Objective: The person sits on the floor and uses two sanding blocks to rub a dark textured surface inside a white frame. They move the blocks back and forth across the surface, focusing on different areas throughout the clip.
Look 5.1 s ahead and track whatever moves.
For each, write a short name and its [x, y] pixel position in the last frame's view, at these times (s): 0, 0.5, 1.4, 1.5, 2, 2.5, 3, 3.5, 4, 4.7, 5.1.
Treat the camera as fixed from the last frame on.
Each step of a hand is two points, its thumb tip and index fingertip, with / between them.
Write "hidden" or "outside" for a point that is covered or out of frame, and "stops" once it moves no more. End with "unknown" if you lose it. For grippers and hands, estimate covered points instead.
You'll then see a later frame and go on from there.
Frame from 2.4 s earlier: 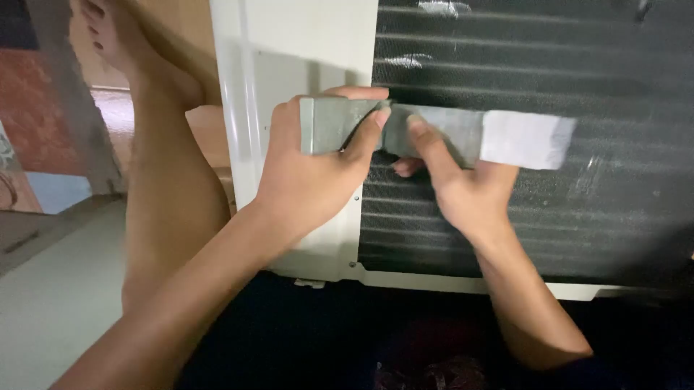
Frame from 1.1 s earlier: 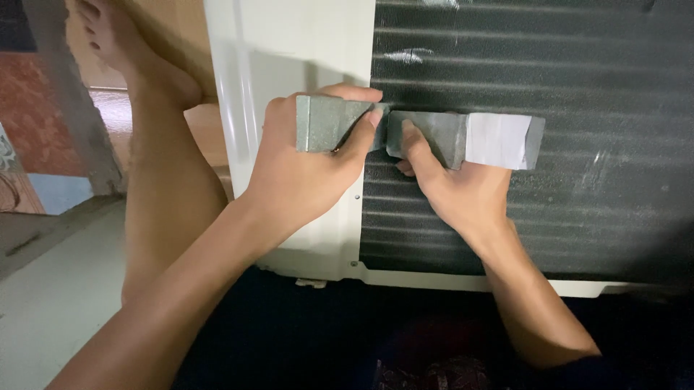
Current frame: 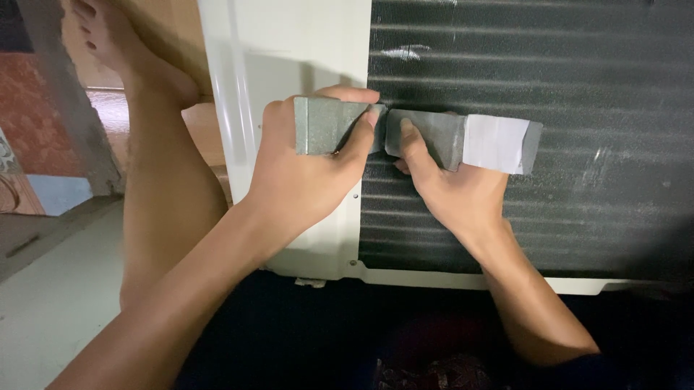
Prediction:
gray metal plate with white label: [462, 141] [461, 140] [458, 143] [458, 143] [460, 141] [463, 140] [462, 141] [457, 140] [453, 140] [446, 141] [443, 139]
right hand: [407, 132]/[418, 127] [407, 132]/[416, 126] [405, 131]/[412, 133] [405, 130]/[411, 136] [408, 129]/[413, 134] [408, 129]/[417, 131] [408, 128]/[413, 134] [406, 130]/[413, 130] [402, 130]/[408, 138] [401, 129]/[406, 134] [403, 122]/[409, 143]

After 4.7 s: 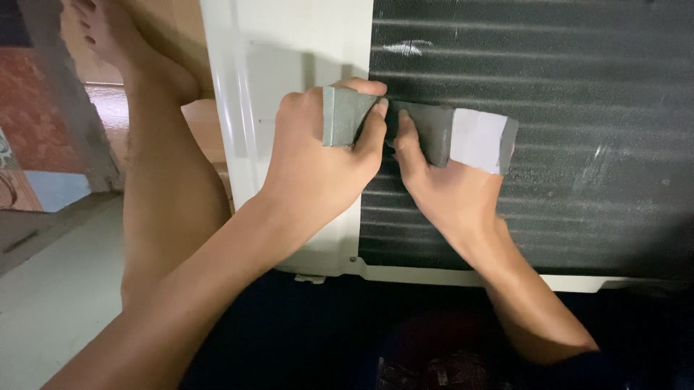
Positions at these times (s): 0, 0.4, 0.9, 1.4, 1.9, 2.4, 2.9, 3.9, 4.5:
gray metal plate with white label: [451, 134] [449, 132] [457, 130] [467, 127] [527, 119] [491, 126] [480, 126] stops
left hand: [375, 111]/[384, 100] [376, 114]/[384, 102] [382, 108]/[376, 113] [389, 117]/[358, 111] [386, 92]/[391, 98] [377, 103]/[383, 115] [383, 112]/[385, 120] [378, 112]/[381, 123] [377, 111]/[371, 107]
right hand: [406, 122]/[411, 127] [408, 115]/[413, 136] [404, 113]/[402, 122] [412, 110]/[410, 129] [456, 96]/[450, 110] [430, 109]/[430, 128] [418, 111]/[424, 125] [419, 114]/[427, 123] [417, 115]/[423, 128]

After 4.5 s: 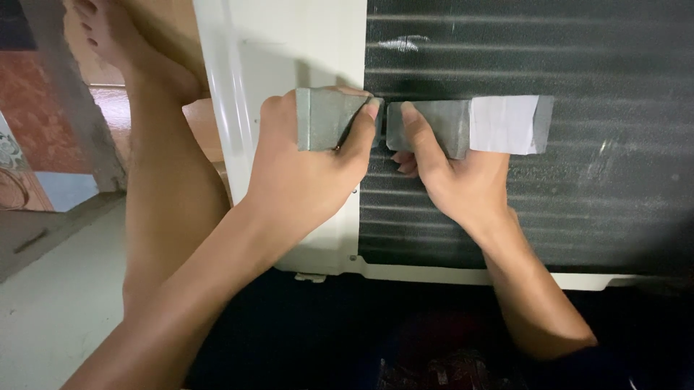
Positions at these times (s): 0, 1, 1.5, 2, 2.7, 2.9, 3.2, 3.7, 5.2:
plain gray metal plate: [331, 118] [334, 118] [336, 116] [341, 114] [341, 121] [342, 121] [343, 123] [340, 122] [346, 97]
gray metal plate with white label: [468, 126] [467, 125] [456, 124] [451, 123] [449, 125] [452, 125] [454, 124] [452, 124] [455, 116]
left hand: [368, 113]/[363, 110] [370, 114]/[372, 121] [368, 110]/[370, 117] [369, 109]/[374, 117] [371, 109]/[376, 116] [373, 109]/[377, 117] [372, 113]/[375, 120] [369, 114]/[374, 122] [370, 100]/[356, 110]
right hand: [409, 116]/[416, 130] [407, 119]/[415, 130] [403, 114]/[405, 125] stops

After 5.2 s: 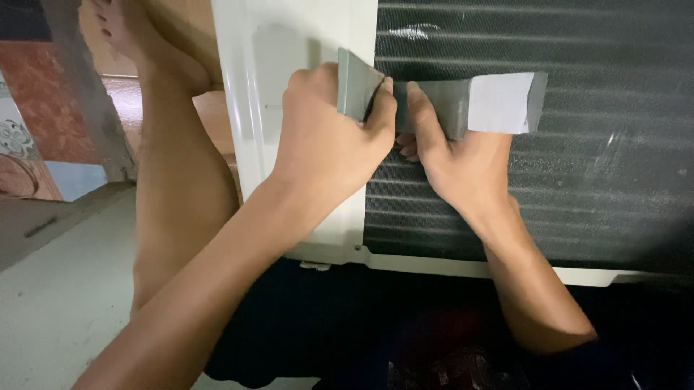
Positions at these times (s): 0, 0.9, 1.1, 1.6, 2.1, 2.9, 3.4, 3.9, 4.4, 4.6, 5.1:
plain gray metal plate: [358, 86] [340, 99] [341, 100] [340, 101] [342, 101] [345, 101] [350, 102] [358, 111] [346, 96] [340, 103] [345, 107]
gray metal plate with white label: [468, 106] [463, 105] [464, 106] [462, 107] [461, 107] [457, 108] [455, 107] [454, 110] [502, 111] [483, 115] [469, 110]
left hand: [383, 88]/[368, 99] [374, 94]/[376, 102] [376, 98]/[381, 104] [375, 96]/[379, 107] [375, 95]/[379, 107] [372, 100]/[377, 109] [374, 97]/[382, 105] [382, 99]/[390, 111] [378, 78]/[382, 81] [377, 88]/[381, 90] [381, 96]/[386, 96]
right hand: [414, 96]/[416, 111] [412, 97]/[410, 110] [412, 96]/[410, 115] [411, 98]/[410, 111] [409, 97]/[408, 116] [406, 98]/[406, 120] [406, 99]/[405, 115] [403, 98]/[402, 109] [445, 89]/[446, 94] [428, 100]/[429, 107] [415, 99]/[417, 113]

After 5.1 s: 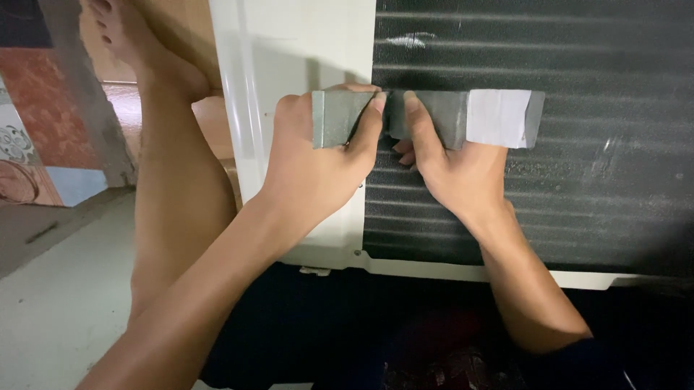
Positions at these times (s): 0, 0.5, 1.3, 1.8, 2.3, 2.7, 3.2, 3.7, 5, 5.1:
gray metal plate with white label: [465, 118] [462, 118] [461, 116] [462, 119] [461, 118] [456, 119] [451, 121] [489, 117] [463, 117] [461, 116]
left hand: [376, 106]/[381, 106] [375, 108]/[382, 111] [376, 106]/[383, 112] [372, 104]/[378, 100] [378, 109]/[382, 110] [377, 108]/[382, 113] [378, 110]/[383, 113] [368, 97]/[373, 100] [375, 108]/[380, 117] [373, 110]/[379, 122]
right hand: [411, 107]/[413, 121] [409, 106]/[410, 123] [408, 103]/[409, 118] [409, 105]/[410, 123] [408, 106]/[411, 119] [406, 105]/[409, 114] [401, 110]/[399, 125] [433, 97]/[428, 112] [409, 103]/[410, 122] [409, 104]/[413, 115]

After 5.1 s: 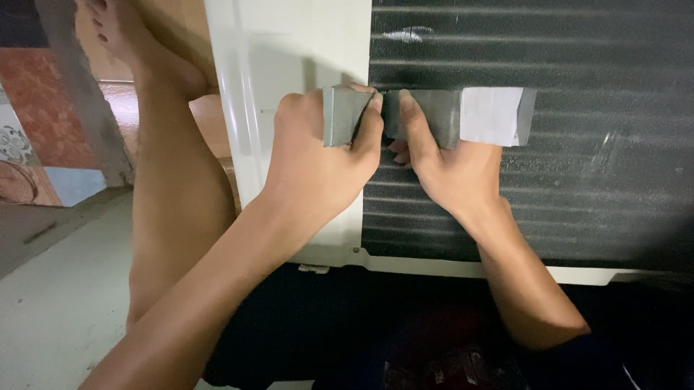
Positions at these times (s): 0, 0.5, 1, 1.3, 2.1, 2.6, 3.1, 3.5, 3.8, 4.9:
plain gray metal plate: [347, 115] [352, 113] [351, 114] [350, 106] [353, 69] [363, 63] [344, 77] [338, 73] [337, 72] [371, 38]
gray metal plate with white label: [460, 116] [454, 116] [449, 115] [447, 112] [460, 102] [464, 102] [457, 103] [457, 103] [456, 103] [455, 95]
left hand: [371, 110]/[377, 122] [373, 107]/[380, 115] [373, 104]/[377, 113] [370, 102]/[372, 111] [373, 85]/[342, 78] [378, 77]/[356, 80] [368, 87]/[338, 82] [367, 81]/[337, 78] [367, 81]/[343, 77] [363, 73]/outside
right hand: [407, 104]/[411, 114] [406, 100]/[407, 125] [404, 95]/[404, 113] [401, 96]/[401, 120] [401, 94]/[403, 118] [406, 94]/[405, 110] [400, 97]/[403, 112] [400, 96]/[404, 108] [400, 96]/[402, 110] [395, 94]/[402, 97]

